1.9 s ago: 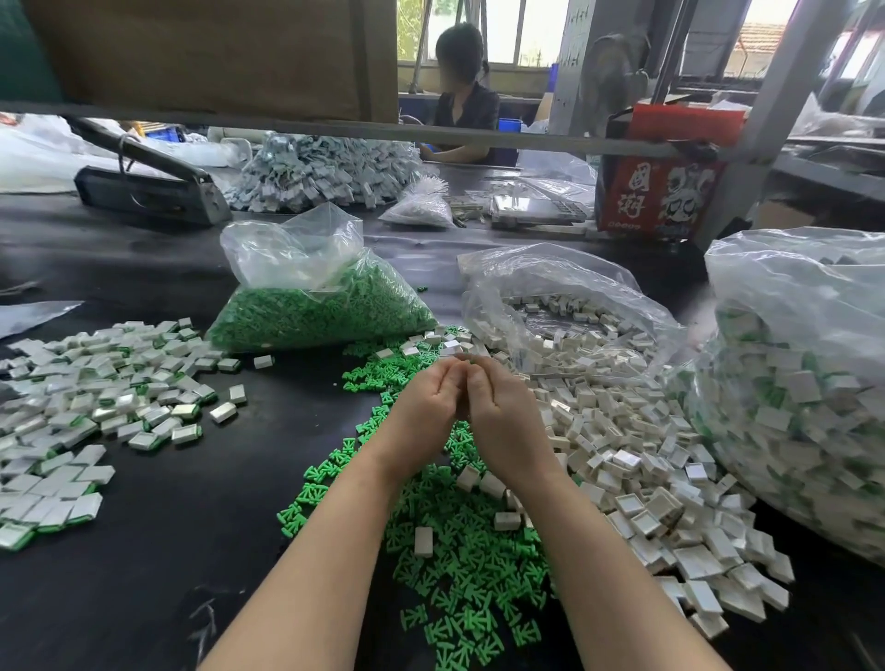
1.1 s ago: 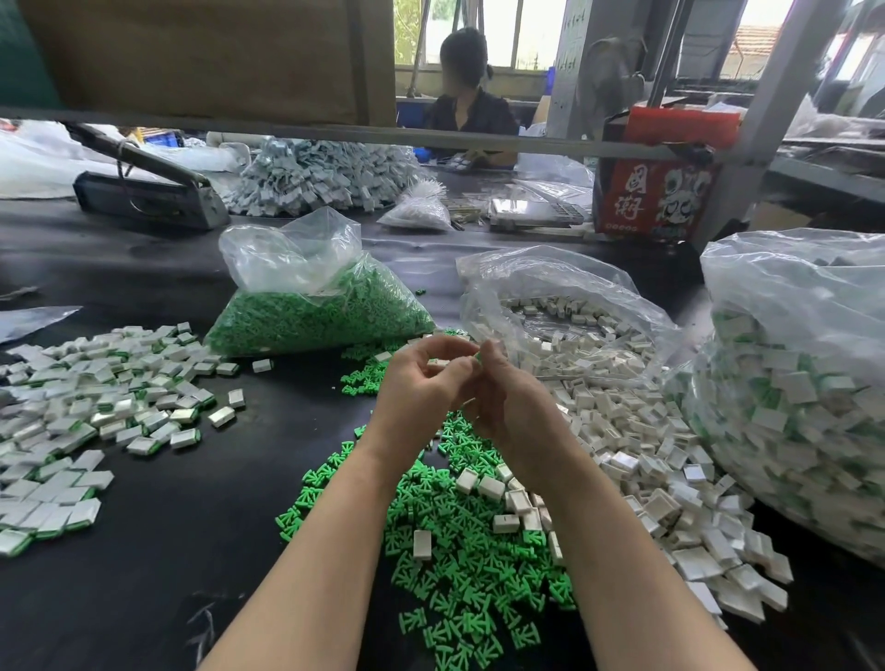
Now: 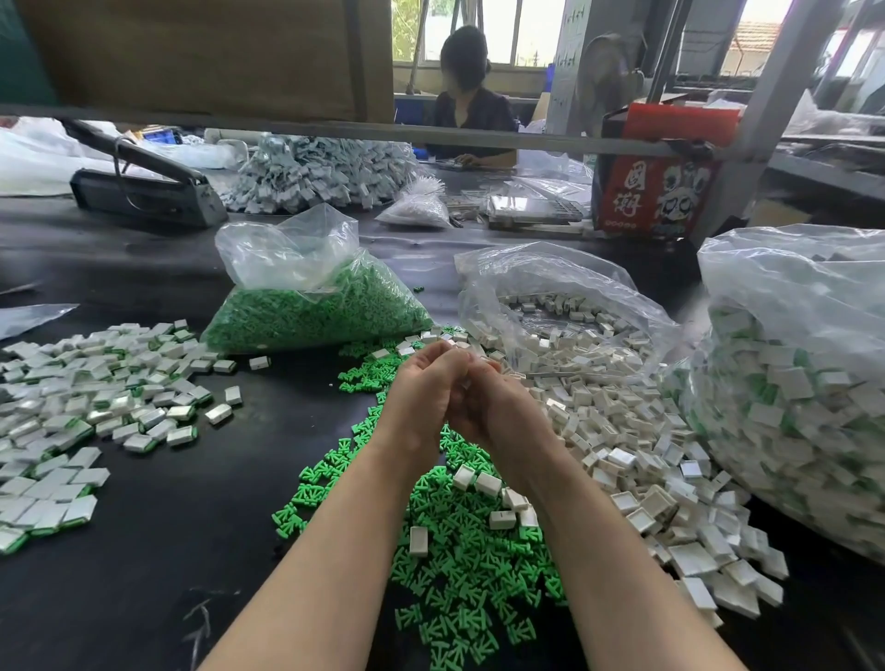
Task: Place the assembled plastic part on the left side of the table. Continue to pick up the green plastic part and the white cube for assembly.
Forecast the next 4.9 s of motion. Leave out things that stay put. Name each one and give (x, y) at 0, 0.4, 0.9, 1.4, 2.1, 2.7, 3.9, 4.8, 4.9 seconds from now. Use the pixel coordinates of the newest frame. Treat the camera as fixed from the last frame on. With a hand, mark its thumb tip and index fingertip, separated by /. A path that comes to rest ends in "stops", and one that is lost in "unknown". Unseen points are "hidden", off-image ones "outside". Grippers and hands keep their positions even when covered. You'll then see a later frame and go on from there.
white plastic cube with green insert: hidden hidden (470, 355) (265, 398) (193, 413) stops
white plastic cube with green insert: hidden hidden hidden hidden hidden (475, 366) (476, 361) (457, 363) (456, 364)
left hand: (473, 363)/(473, 369) (473, 367)/(472, 373) (468, 359)/(473, 355) (278, 396)/(273, 389) (384, 362)/(394, 361) (480, 386)/(482, 377) (473, 361)/(486, 365) (473, 359)/(476, 370) (471, 357)/(473, 372)
right hand: (457, 359)/(443, 393) (457, 360)/(463, 402) (489, 336)/(453, 387) (493, 358)/(486, 388) (483, 433)/(508, 416) (466, 391)/(477, 356) (483, 341)/(448, 382) (464, 351)/(446, 382) (463, 348)/(447, 383)

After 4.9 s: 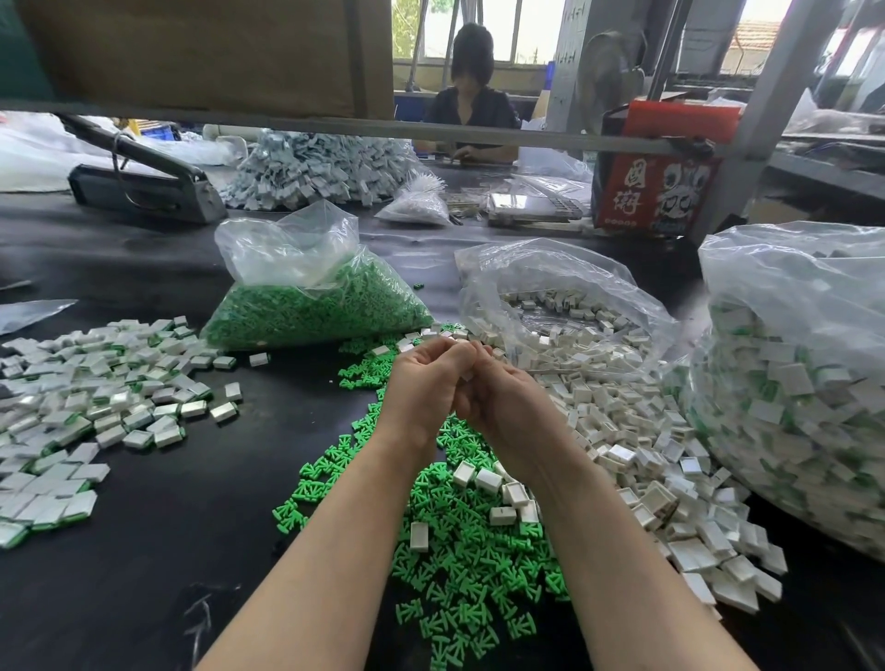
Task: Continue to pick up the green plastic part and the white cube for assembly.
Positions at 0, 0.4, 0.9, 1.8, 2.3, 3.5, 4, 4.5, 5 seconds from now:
white plastic cube with green insert: (457, 359) (450, 360) (354, 381) (185, 419) stops
left hand: (472, 353)/(474, 368) (432, 355)/(438, 357) (191, 394)/(196, 364) (432, 382)/(434, 375) (476, 374)/(472, 378) (460, 352)/(452, 341) (463, 358)/(454, 347) (466, 360)/(456, 351) (480, 370)/(464, 371)
right hand: (465, 344)/(448, 379) (469, 343)/(443, 386) (535, 387)/(543, 381) (528, 374)/(534, 372) (469, 374)/(464, 347) (480, 355)/(482, 350) (484, 350)/(487, 347) (477, 346)/(482, 344) (481, 354)/(477, 383)

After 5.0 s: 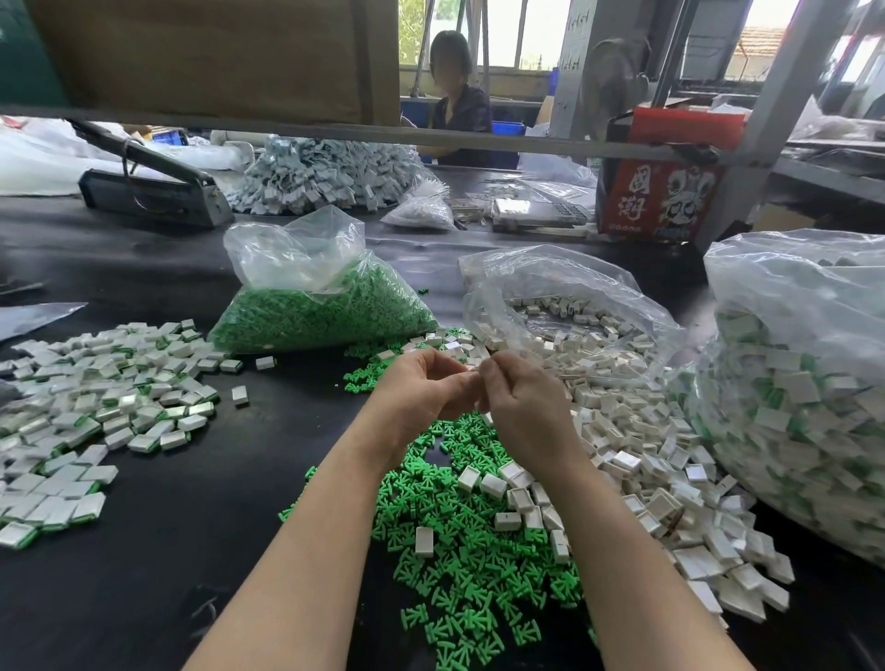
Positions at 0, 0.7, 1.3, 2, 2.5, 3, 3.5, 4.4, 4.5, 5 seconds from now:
white plastic cube with green insert: (474, 368) (479, 371) (484, 373) hidden hidden (492, 365) (492, 362) hidden hidden hidden
left hand: (486, 375)/(469, 376) (473, 375)/(479, 397) (484, 373)/(502, 392) (481, 386)/(501, 388) (479, 388)/(503, 394) (486, 371)/(503, 375) (484, 366)/(506, 366) (480, 366)/(486, 385) stops
right hand: (486, 359)/(482, 388) (486, 367)/(481, 398) (491, 366)/(479, 395) (488, 377)/(480, 395) (482, 377)/(474, 397) (506, 352)/(475, 398) (498, 346)/(458, 390) (477, 356)/(459, 401) stops

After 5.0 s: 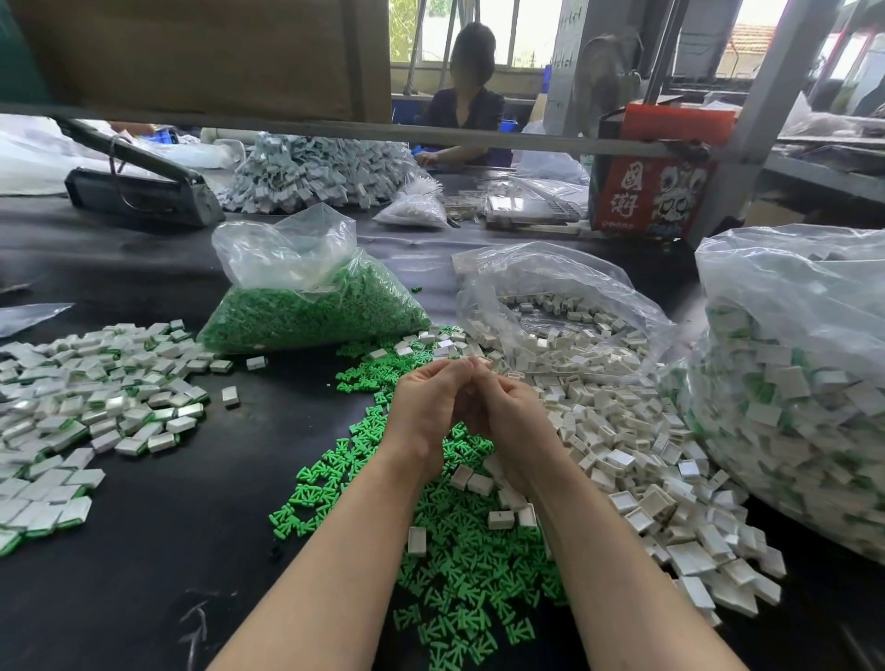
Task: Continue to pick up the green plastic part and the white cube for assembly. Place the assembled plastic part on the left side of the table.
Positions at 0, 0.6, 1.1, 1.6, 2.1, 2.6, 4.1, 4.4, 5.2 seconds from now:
white plastic cube: hidden hidden hidden hidden hidden (492, 378) (431, 353) (440, 360) (464, 362)
small green plastic clip: hidden hidden hidden hidden hidden hidden (468, 386) (470, 378) (478, 355)
left hand: (473, 366)/(481, 383) (475, 371)/(483, 383) (357, 365)/(359, 367) (268, 382)/(257, 368) (458, 434)/(443, 389) (457, 391)/(456, 384) (425, 350)/(437, 352) (433, 349)/(444, 360) (461, 361)/(465, 367)
right hand: (467, 358)/(457, 403) (464, 360)/(450, 406) (486, 360)/(480, 383) (526, 396)/(525, 391) (515, 394)/(510, 386) (491, 376)/(495, 366) (477, 385)/(466, 378) (471, 369)/(476, 364) (485, 358)/(486, 353)

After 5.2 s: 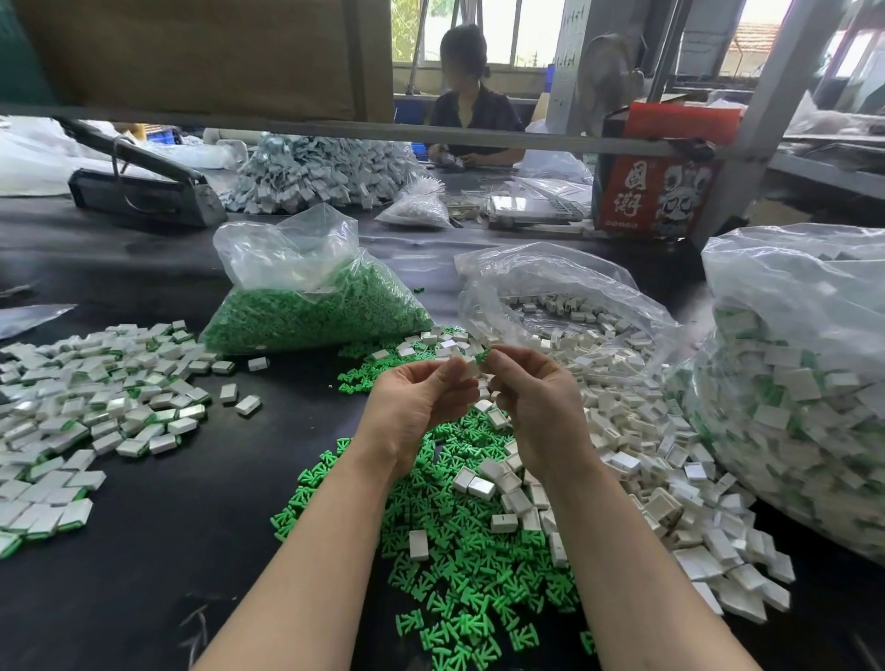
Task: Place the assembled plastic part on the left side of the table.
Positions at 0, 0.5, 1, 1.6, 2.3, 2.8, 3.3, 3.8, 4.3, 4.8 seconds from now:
left hand: (463, 363)/(468, 369) (465, 361)/(470, 370) (466, 361)/(468, 370) (461, 360)/(463, 366) (467, 369)/(464, 367) (463, 381)/(469, 411) (475, 374)/(494, 399) (474, 380)/(495, 397) (475, 382)/(498, 395) (478, 386)/(504, 396)
right hand: (488, 360)/(489, 355) (489, 359)/(494, 359) (486, 360)/(494, 362) (481, 361)/(485, 364) (483, 360)/(479, 370) (480, 372)/(472, 401) stops

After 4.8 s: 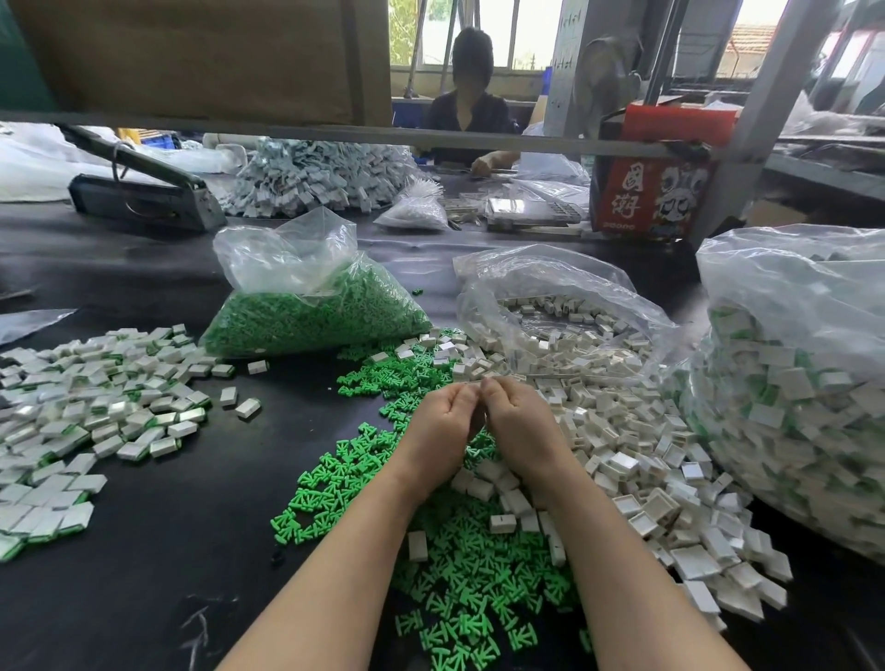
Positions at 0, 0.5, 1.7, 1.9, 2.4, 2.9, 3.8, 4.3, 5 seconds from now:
white plastic cube: hidden hidden (484, 385) (480, 375) hidden hidden hidden (486, 366) hidden
left hand: (476, 387)/(501, 397) (475, 383)/(499, 398) (473, 377)/(486, 406) (472, 378)/(493, 401) (472, 384)/(490, 408) (473, 385)/(488, 409) (477, 389)/(495, 407) (478, 367)/(501, 355) (480, 374)/(487, 375)
right hand: (484, 378)/(471, 408) (483, 374)/(465, 417) (508, 365)/(490, 399) (485, 380)/(477, 396) (477, 392)/(471, 410) (477, 394)/(475, 422) (482, 398)/(467, 413) (497, 352)/(457, 397) (482, 362)/(448, 369)

